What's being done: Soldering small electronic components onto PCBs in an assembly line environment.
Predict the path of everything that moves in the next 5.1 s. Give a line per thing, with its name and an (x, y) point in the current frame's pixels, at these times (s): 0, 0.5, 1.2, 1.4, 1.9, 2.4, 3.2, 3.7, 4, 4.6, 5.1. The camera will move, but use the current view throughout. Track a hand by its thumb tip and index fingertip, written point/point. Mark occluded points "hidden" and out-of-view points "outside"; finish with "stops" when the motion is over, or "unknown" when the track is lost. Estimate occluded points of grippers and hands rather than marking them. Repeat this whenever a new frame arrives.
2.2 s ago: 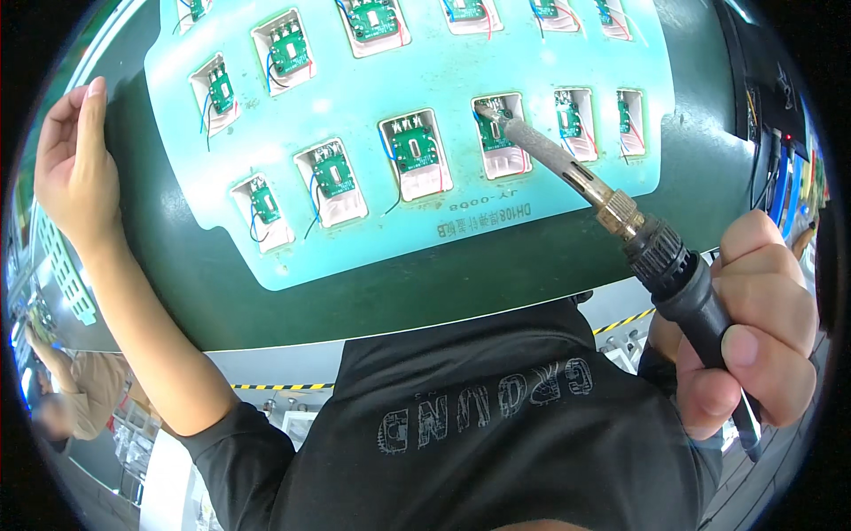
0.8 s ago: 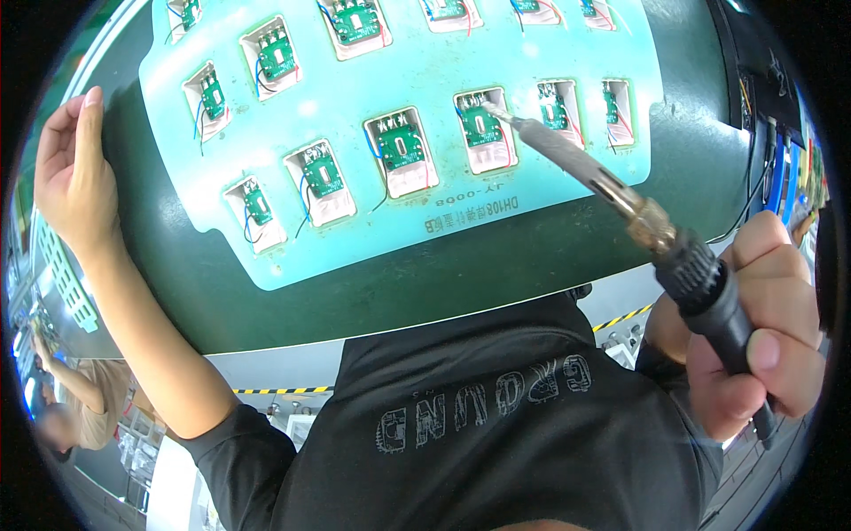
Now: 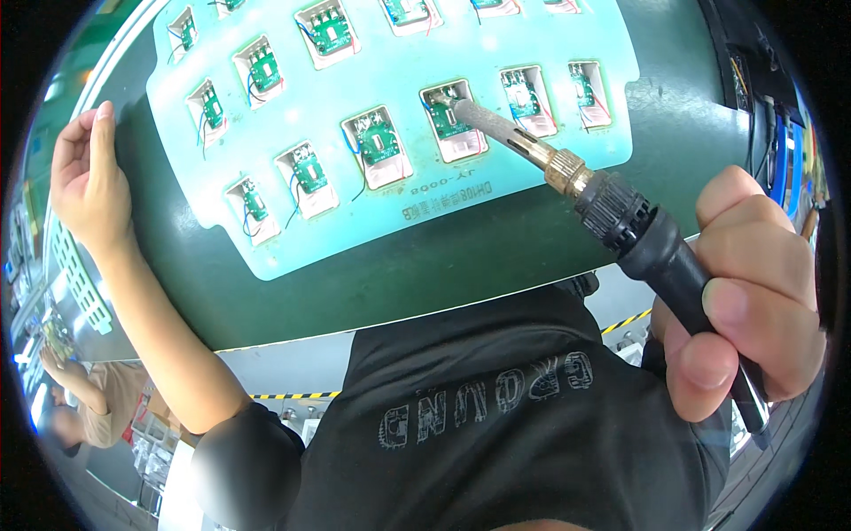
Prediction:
soldering iron: (616, 212) (606, 222) (803, 199) (777, 154) (785, 178) (766, 136) (751, 145) (747, 158) (736, 157) (745, 165) hidden
left hand: (102, 117)/(100, 111) (95, 126)/(92, 121) (100, 116)/(98, 117) (100, 101)/(96, 98) (107, 112)/(103, 108) (109, 115)/(105, 110) (113, 136)/(110, 136) (105, 146)/(104, 143) (109, 159)/(108, 155) (112, 163)/(114, 162) (129, 150)/(130, 149)
right hand: (681, 411)/(736, 303) (666, 413)/(727, 299) (814, 297)/(803, 267) (800, 247)/(780, 196) (800, 250)/(790, 203) (799, 220)/(770, 197) (783, 228)/(777, 190) (777, 250)/(781, 206) (767, 246)/(773, 203) (776, 252)/(780, 209) unknown

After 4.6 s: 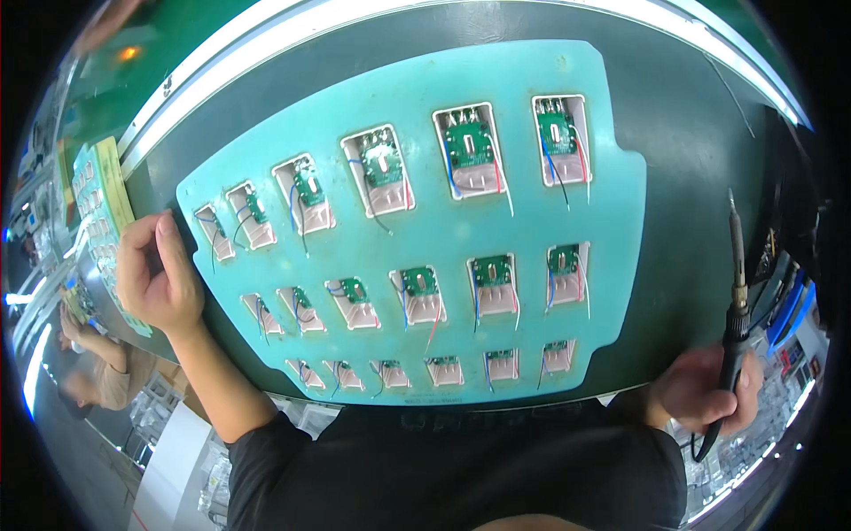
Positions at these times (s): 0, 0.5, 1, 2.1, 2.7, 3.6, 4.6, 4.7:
soldering iron: (737, 325) (778, 354) (691, 315) (673, 310) (712, 335) (713, 504) (722, 470) (723, 466)
teal cover plate with windows: (386, 285) (386, 285) (386, 285) (386, 285) (386, 285) (336, 183) (372, 216) (374, 216)
left hand: (163, 219)/(164, 218) (179, 208)/(180, 207) (174, 213)/(175, 209) (174, 214)/(176, 212) (173, 208)/(176, 204) (226, 284)/(238, 267) (187, 323)/(211, 304) (192, 323)/(216, 304)

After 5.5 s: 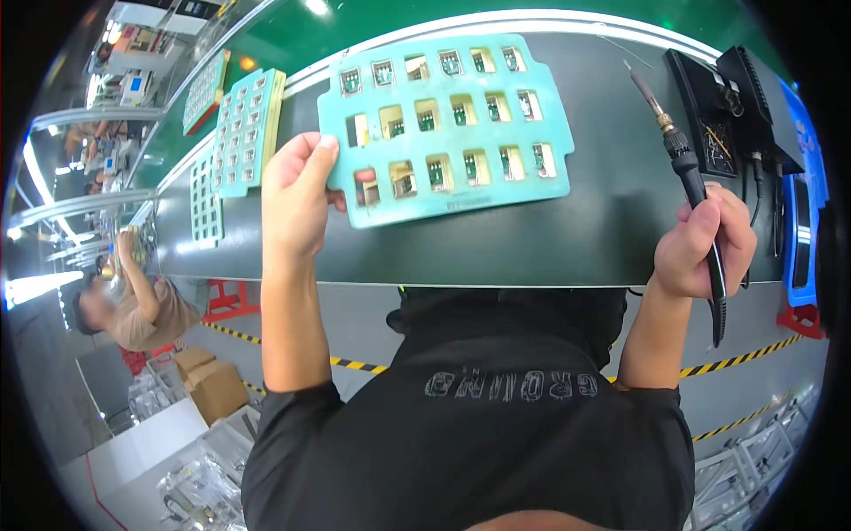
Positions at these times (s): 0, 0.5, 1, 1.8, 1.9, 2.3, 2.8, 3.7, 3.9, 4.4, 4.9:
soldering iron: (679, 149) (776, 203) (741, 112) (609, 41) stops
teal cover plate with windows: (445, 115) (441, 116) (436, 114) (394, 120) (397, 120) (392, 119) (393, 119) (392, 119) (386, 123) (383, 120) (404, 115)
left hand: (333, 141)/(348, 150) (326, 142)/(340, 150) (325, 142)/(340, 149) (353, 151)/(352, 164) (357, 152)/(353, 164) (360, 156)/(354, 170) (362, 152)/(355, 167) (362, 150)/(357, 163) (361, 149)/(357, 163) (357, 152)/(355, 159) (339, 155)/(344, 157)
right hand: (707, 210)/(717, 202) (802, 254)/(793, 250) (759, 111)/(759, 122) (406, 94)/(411, 57) (404, 105)/(399, 65) (403, 122)/(393, 80) (374, 122)/(359, 79) (383, 120)/(368, 87) (367, 136)/(346, 101) (476, 53)/(459, 32) (509, 74)/(494, 59)

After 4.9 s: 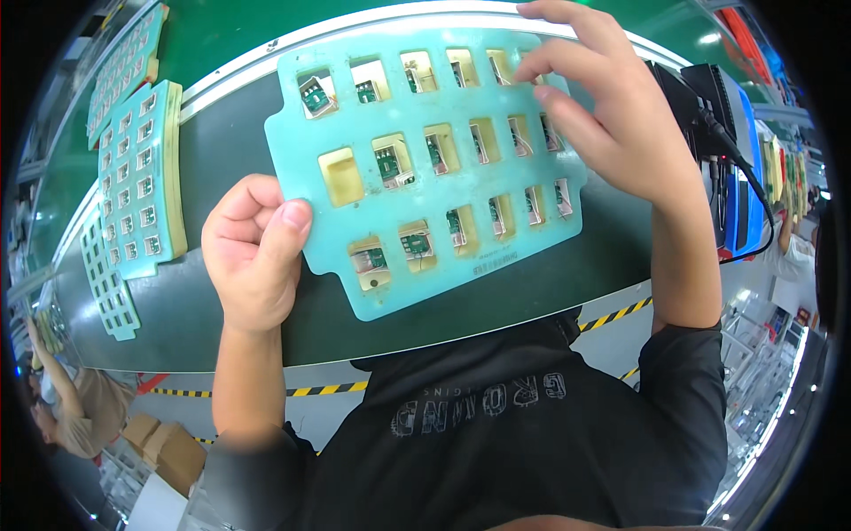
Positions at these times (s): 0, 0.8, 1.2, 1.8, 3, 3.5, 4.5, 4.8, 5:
teal cover plate with windows: (439, 153) (119, 183) (73, 280) (105, 269) (109, 304) stops
left hand: (294, 205)/(299, 206) (82, 327)/(82, 269) (101, 385)/(94, 359) (115, 350)/(115, 338) (389, 267)/(342, 233) (392, 255)/(355, 219) (380, 270)/(346, 242) (378, 270)/(347, 266) (384, 263)/(354, 260)
right hand: (556, 96)/(542, 75) (680, 125)/(664, 92) (510, 187)/(478, 156) (466, 164)/(421, 137) (389, 173)/(350, 144) (476, 245)/(438, 224) (466, 232)/(458, 227) (460, 227)/(424, 212) (455, 226)/(426, 210)

